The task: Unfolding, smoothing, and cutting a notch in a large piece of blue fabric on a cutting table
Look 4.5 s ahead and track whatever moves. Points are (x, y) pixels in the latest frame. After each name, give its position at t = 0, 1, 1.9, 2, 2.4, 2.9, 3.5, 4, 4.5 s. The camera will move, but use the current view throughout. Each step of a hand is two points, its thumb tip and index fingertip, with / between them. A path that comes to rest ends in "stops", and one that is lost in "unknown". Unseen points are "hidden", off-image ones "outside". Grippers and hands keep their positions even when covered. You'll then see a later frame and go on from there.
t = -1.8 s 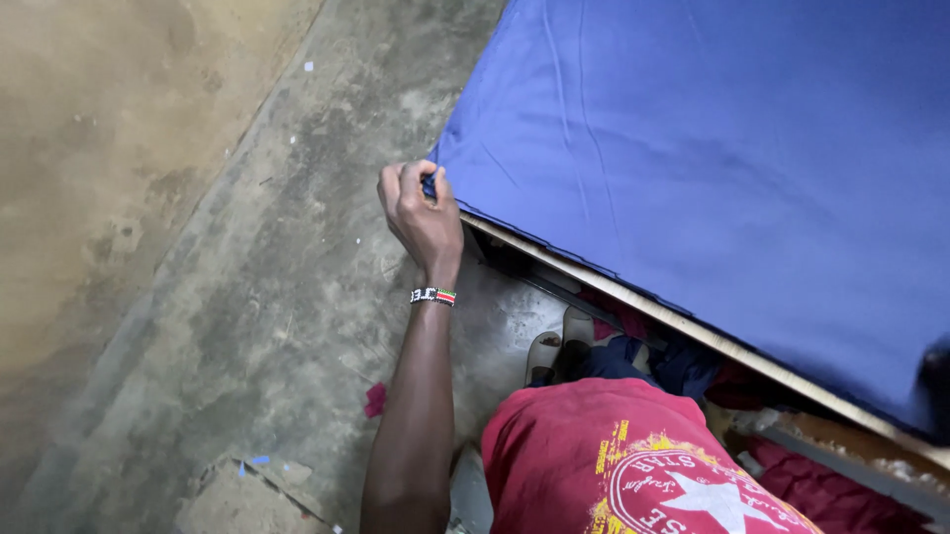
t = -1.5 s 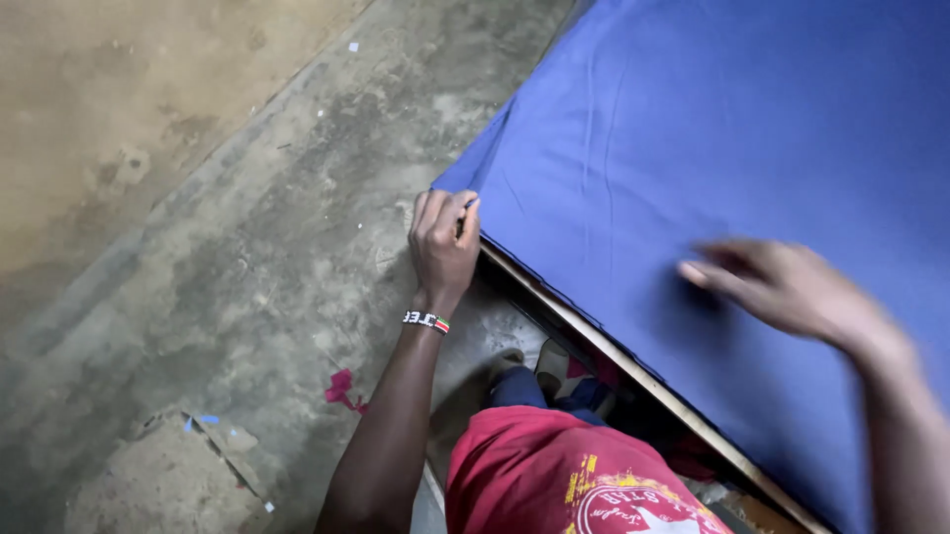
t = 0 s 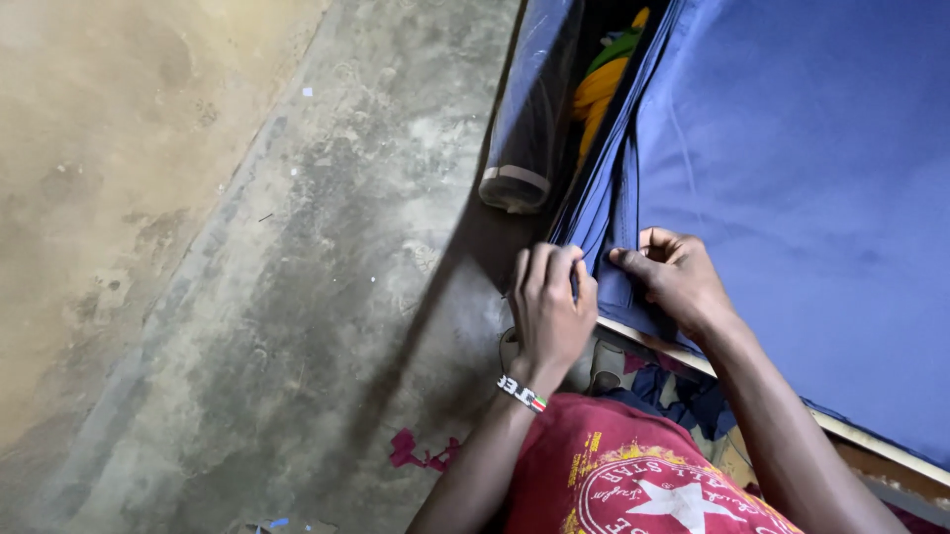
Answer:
large blue fabric: (802, 178) (855, 160) (846, 151) (859, 147) (873, 123) (822, 162) (870, 202) outside outside
left hand: (585, 261)/(582, 258) (620, 191)/(630, 188) (603, 210)/(619, 192) (615, 194)/(629, 177) (634, 136)/(647, 114) (644, 132)/(627, 119) (618, 174)/(642, 165) (683, 192)/(698, 163) (851, 259)/(838, 179)
right hand: (619, 260)/(627, 265) (643, 260)/(645, 261) (641, 193)/(631, 189) (647, 161)/(649, 156) (651, 122)/(670, 129) (586, 206)/(583, 207) (733, 327)/(724, 304) (822, 400)/(826, 311) outside

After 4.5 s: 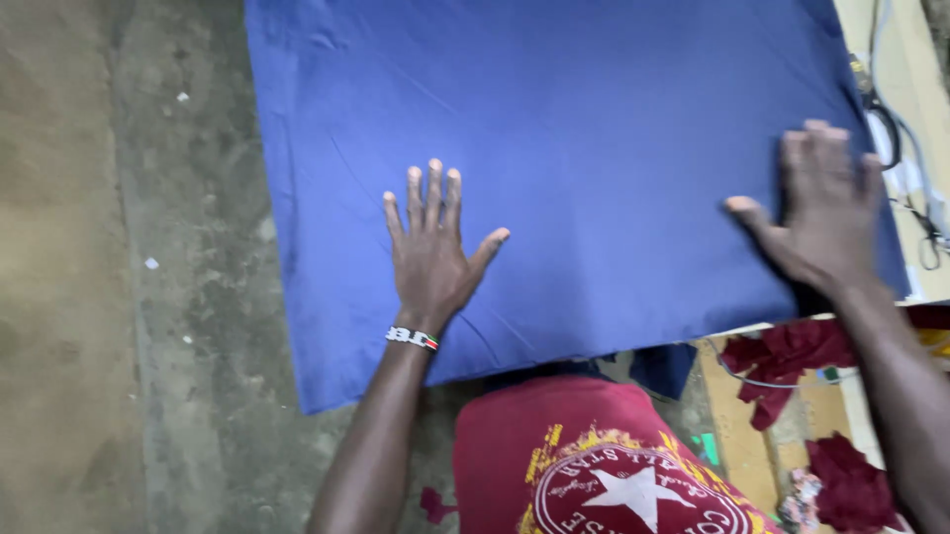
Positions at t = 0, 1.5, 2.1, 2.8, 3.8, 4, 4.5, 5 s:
large blue fabric: (564, 148) (544, 50) (534, 31) (543, 52) (547, 73) (538, 62) (546, 56) (541, 55)
left hand: (509, 235)/(454, 175) (369, 270)/(311, 250) (403, 21)/outside (364, 36)/outside (346, 39)/(297, 1) (347, 36)/outside (305, 43)/(284, 8) (364, 66)/(333, 15)
right hand: (732, 210)/(781, 140) outside outside outside outside outside outside outside

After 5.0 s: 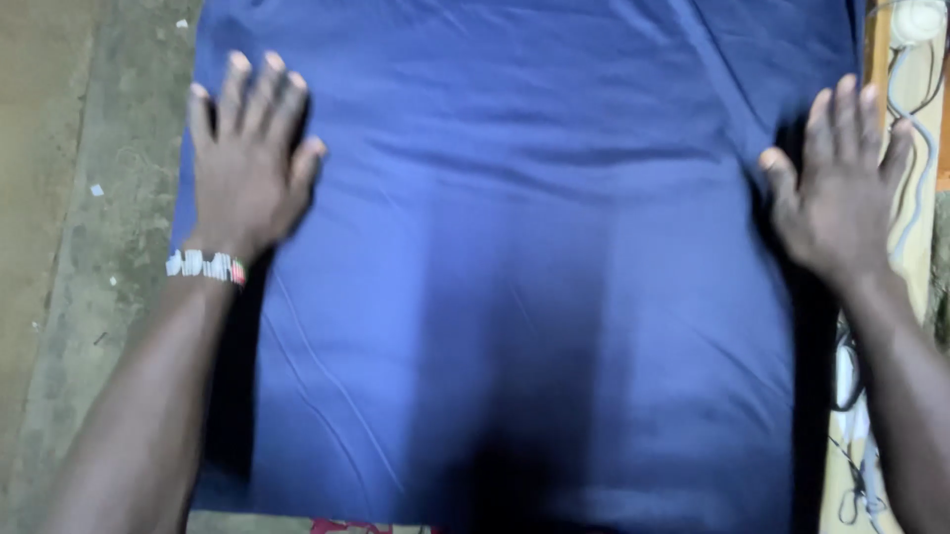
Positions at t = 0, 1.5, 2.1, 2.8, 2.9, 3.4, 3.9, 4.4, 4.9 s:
large blue fabric: (527, 185) (505, 257) (511, 289) (456, 323) (454, 322) (439, 290) (476, 258) (426, 274) (496, 300)
left hand: (322, 144)/(300, 78) (237, 397)/(202, 354) (239, 397)/(199, 355) (184, 416)/(164, 358) (170, 434)/(160, 369) (159, 451)/(153, 386) (168, 441)/(165, 377) (133, 437)/(112, 380) (167, 326)/(164, 286)
right hand: (769, 158)/(825, 91) (764, 469)/(816, 415) (653, 506)/(699, 422) (496, 531)/(522, 450) (496, 532)/(520, 452) (494, 475)/(537, 420) (135, 295)/(191, 213) (88, 302)/(148, 225) (219, 335)/(212, 278)

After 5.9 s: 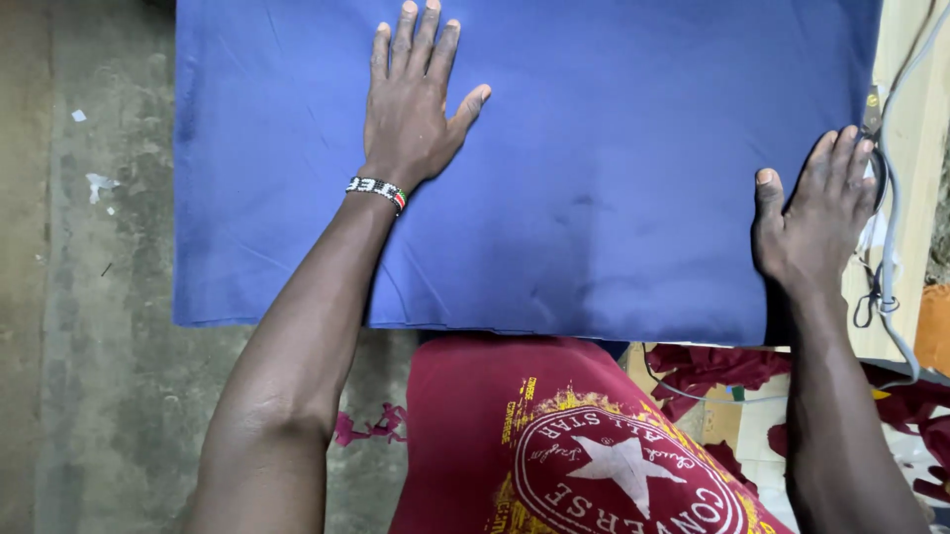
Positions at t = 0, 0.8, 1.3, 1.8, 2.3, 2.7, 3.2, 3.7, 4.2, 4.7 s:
large blue fabric: (520, 126) (520, 126) (520, 126) (520, 126) (520, 126) (520, 126) (564, 5) (587, 54) (591, 38) (581, 33)
left hand: (488, 87)/(455, 21) (488, 81)/(457, 12) (490, 86)/(458, 18) (524, 178)/(500, 97) (530, 169)/(512, 96) (716, 81)/(699, 24) (892, 187)/(861, 197) (885, 238)/(864, 259) (886, 258)/(859, 275) (887, 289)/(825, 283)
right hand: (769, 173)/(834, 133) (767, 259)/(835, 231) (764, 264)/(833, 237) (758, 266)/(829, 239) (765, 261)/(823, 235) (900, 182)/(896, 202) (928, 171)/(913, 151) (837, 301)/(852, 280) (827, 307)/(847, 302) (860, 338)/(871, 327)

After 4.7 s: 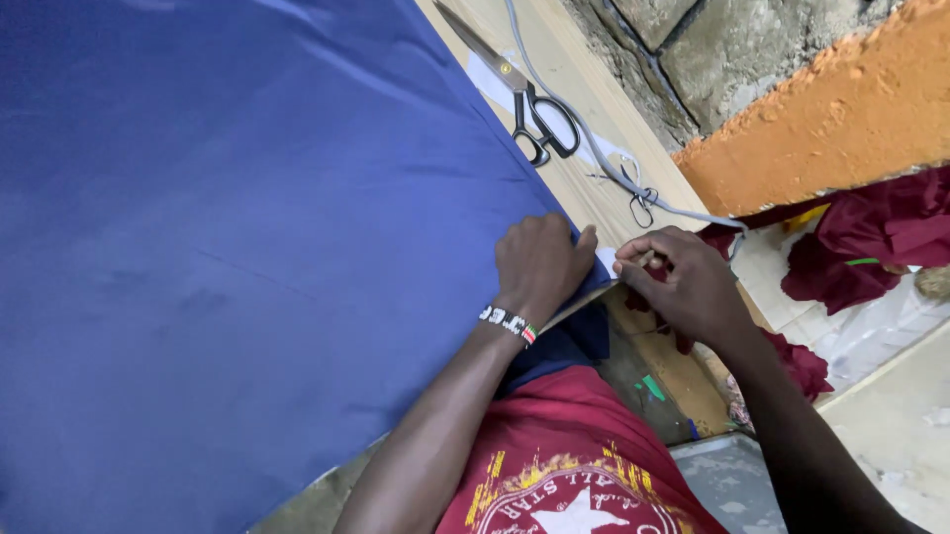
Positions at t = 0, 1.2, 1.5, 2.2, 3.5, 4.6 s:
large blue fabric: (245, 208) (293, 226) (285, 226) (287, 238) (250, 202) (219, 204)
small white paper strip: (607, 261) (606, 254) (607, 245) (608, 232) (598, 234) (602, 241)
left hand: (588, 227)/(559, 245) (582, 223)/(549, 231) (577, 227)/(551, 239) (579, 230)/(555, 248) (589, 230)/(558, 247) (462, 117)/(465, 124)
right hand: (617, 268)/(621, 251) (626, 255)/(621, 255) (627, 243)/(622, 241) (638, 220)/(634, 218) (612, 246)/(606, 238) (483, 69)/(475, 67)

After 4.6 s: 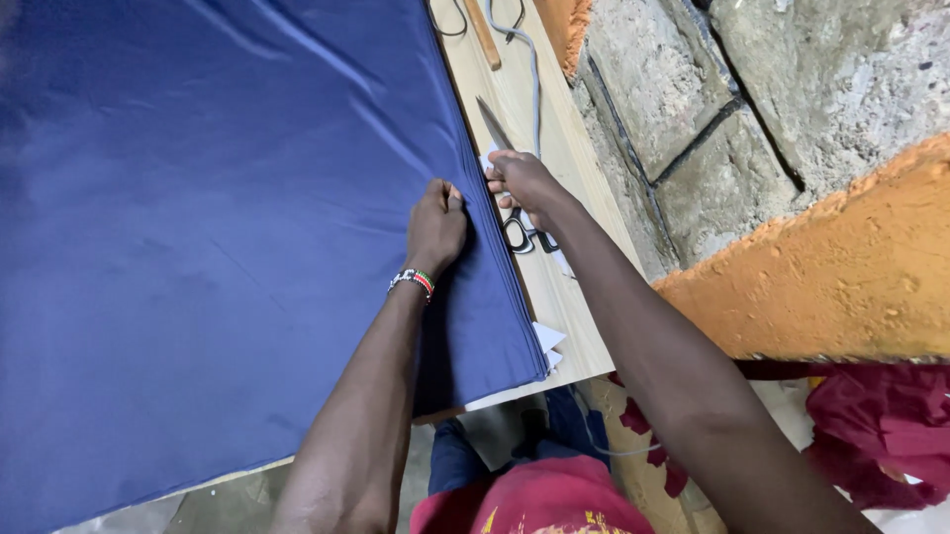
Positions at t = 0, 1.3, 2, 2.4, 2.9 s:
large blue fabric: (230, 208) (307, 257) (282, 270) (277, 293) (276, 292)
left hand: (456, 194)/(459, 201) (528, 291)/(505, 260) (526, 307)/(493, 288) (536, 341)/(502, 322) (526, 344)/(504, 347)
right hand: (491, 161)/(492, 158) (560, 368)/(559, 360) (549, 343)/(551, 345) (564, 368)/(562, 359) (552, 370)/(550, 366)

